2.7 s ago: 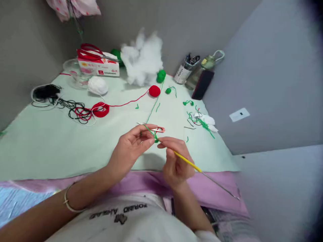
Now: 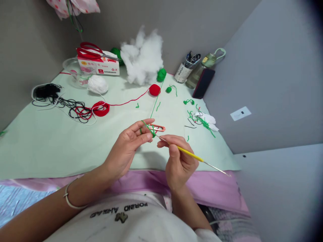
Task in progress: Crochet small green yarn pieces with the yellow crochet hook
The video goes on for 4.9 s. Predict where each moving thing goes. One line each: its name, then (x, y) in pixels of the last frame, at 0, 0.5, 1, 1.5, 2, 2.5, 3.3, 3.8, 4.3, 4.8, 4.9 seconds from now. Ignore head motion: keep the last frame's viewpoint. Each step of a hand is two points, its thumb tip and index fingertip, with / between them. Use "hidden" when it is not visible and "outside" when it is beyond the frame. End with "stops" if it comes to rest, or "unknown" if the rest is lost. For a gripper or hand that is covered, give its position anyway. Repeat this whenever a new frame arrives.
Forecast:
yellow crochet hook: (190, 154) (183, 162) (189, 147) (189, 152) (186, 145) (186, 142) (191, 141) (191, 141) (191, 147) (181, 156) (193, 143)
small green crochet piece: (153, 134) (158, 137) (157, 140) (154, 139) (156, 139) (157, 139) (154, 139) stops
left hand: (155, 132)/(156, 120) (159, 136)/(158, 121) (161, 139)/(156, 120) (156, 137)/(153, 117) (158, 138)/(160, 124) (157, 139)/(156, 119) (157, 138)/(161, 124) (154, 137)/(161, 127) (154, 136)/(161, 127) (158, 136)/(163, 129) (157, 136)/(162, 127)
right hand: (171, 143)/(165, 140) (168, 145)/(164, 140) (170, 140)/(164, 139) (167, 145)/(159, 141) (170, 139)/(162, 138) (169, 138)/(162, 137) (174, 136)/(167, 137) (174, 138)/(166, 137) (173, 143)/(164, 138) (165, 144)/(159, 139) (175, 138)/(166, 137)

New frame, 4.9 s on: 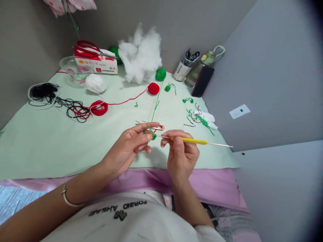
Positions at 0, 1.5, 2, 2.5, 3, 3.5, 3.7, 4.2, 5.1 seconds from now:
yellow crochet hook: (192, 141) (163, 162) (171, 157) (188, 137) (185, 151) (166, 158) (191, 138) stops
right hand: (174, 137)/(166, 136) (158, 145)/(150, 139) (159, 143)/(152, 138) (172, 134)/(164, 135) (167, 142)/(159, 137) (160, 142)/(152, 138) (175, 133)/(167, 134) (175, 133)/(168, 133) (174, 135)/(167, 137)

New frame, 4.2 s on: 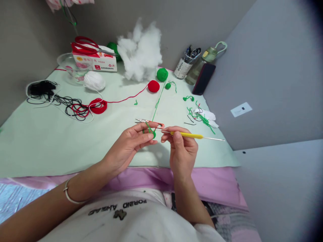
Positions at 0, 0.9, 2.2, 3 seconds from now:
left hand: (156, 133)/(159, 125) (156, 134)/(159, 129) (157, 137)/(160, 133) (158, 137)/(160, 134)

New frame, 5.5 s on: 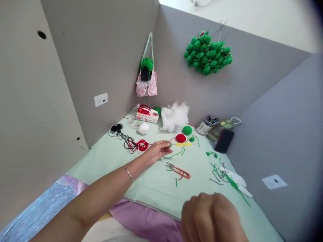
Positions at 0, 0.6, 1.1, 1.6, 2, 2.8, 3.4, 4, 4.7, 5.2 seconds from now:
yellow crochet hook: (183, 145) (198, 179) (203, 181) (212, 190) (209, 189) (209, 190) (204, 182) (196, 182) (217, 182) (209, 182)
small green crochet piece: (169, 145) (178, 179) (176, 177) (174, 175) (175, 177) (176, 178) (180, 178) (177, 178) (199, 184) (187, 180)
green yarn ball: (187, 130) (187, 130) (187, 130) (187, 130) (187, 130) (187, 130) (187, 130) (187, 130) (189, 135) (192, 142)
left hand: (170, 139)/(171, 140) (182, 179)/(180, 174) (179, 174)/(179, 172) (177, 173)/(177, 172) (178, 174)/(177, 174) (179, 175)/(178, 175) (183, 180)/(183, 171) (182, 181)/(179, 167) unknown

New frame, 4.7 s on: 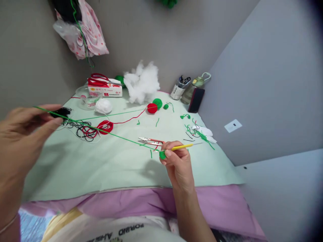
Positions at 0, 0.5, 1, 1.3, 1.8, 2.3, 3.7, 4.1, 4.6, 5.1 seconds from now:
yellow crochet hook: (181, 147) (173, 149) (173, 154) (177, 154) (175, 152) (171, 157) (172, 147) (173, 148) (173, 150) (172, 158)
small green crochet piece: (163, 155) (147, 155) (149, 151) (147, 152) (147, 153) (147, 153) (147, 148) stops
right hand: (164, 150)/(167, 151) (150, 151)/(153, 151) (152, 150)/(154, 149) (156, 149)/(152, 149) (158, 148)/(151, 149) (153, 153)/(149, 151) (160, 145)/(158, 145) (160, 144)/(158, 145) (157, 147)/(154, 146) (156, 151)/(151, 148)

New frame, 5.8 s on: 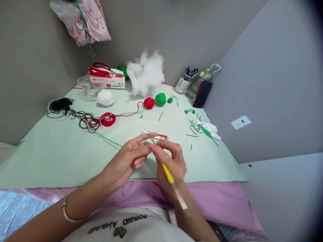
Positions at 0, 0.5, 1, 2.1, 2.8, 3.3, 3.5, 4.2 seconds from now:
yellow crochet hook: (168, 173) (193, 152) (190, 148) (186, 148) (187, 145) (189, 155) (186, 163) (184, 159)
small green crochet piece: (151, 145) (151, 141) (153, 146) (155, 145) (157, 146) (156, 146) (153, 146) (153, 148)
right hand: (158, 153)/(152, 146) (171, 146)/(164, 143) (171, 146)/(162, 145) (169, 144)/(162, 143) (174, 142)/(166, 143) (171, 150)/(163, 149) (166, 155)/(157, 152) (165, 152)/(158, 151)

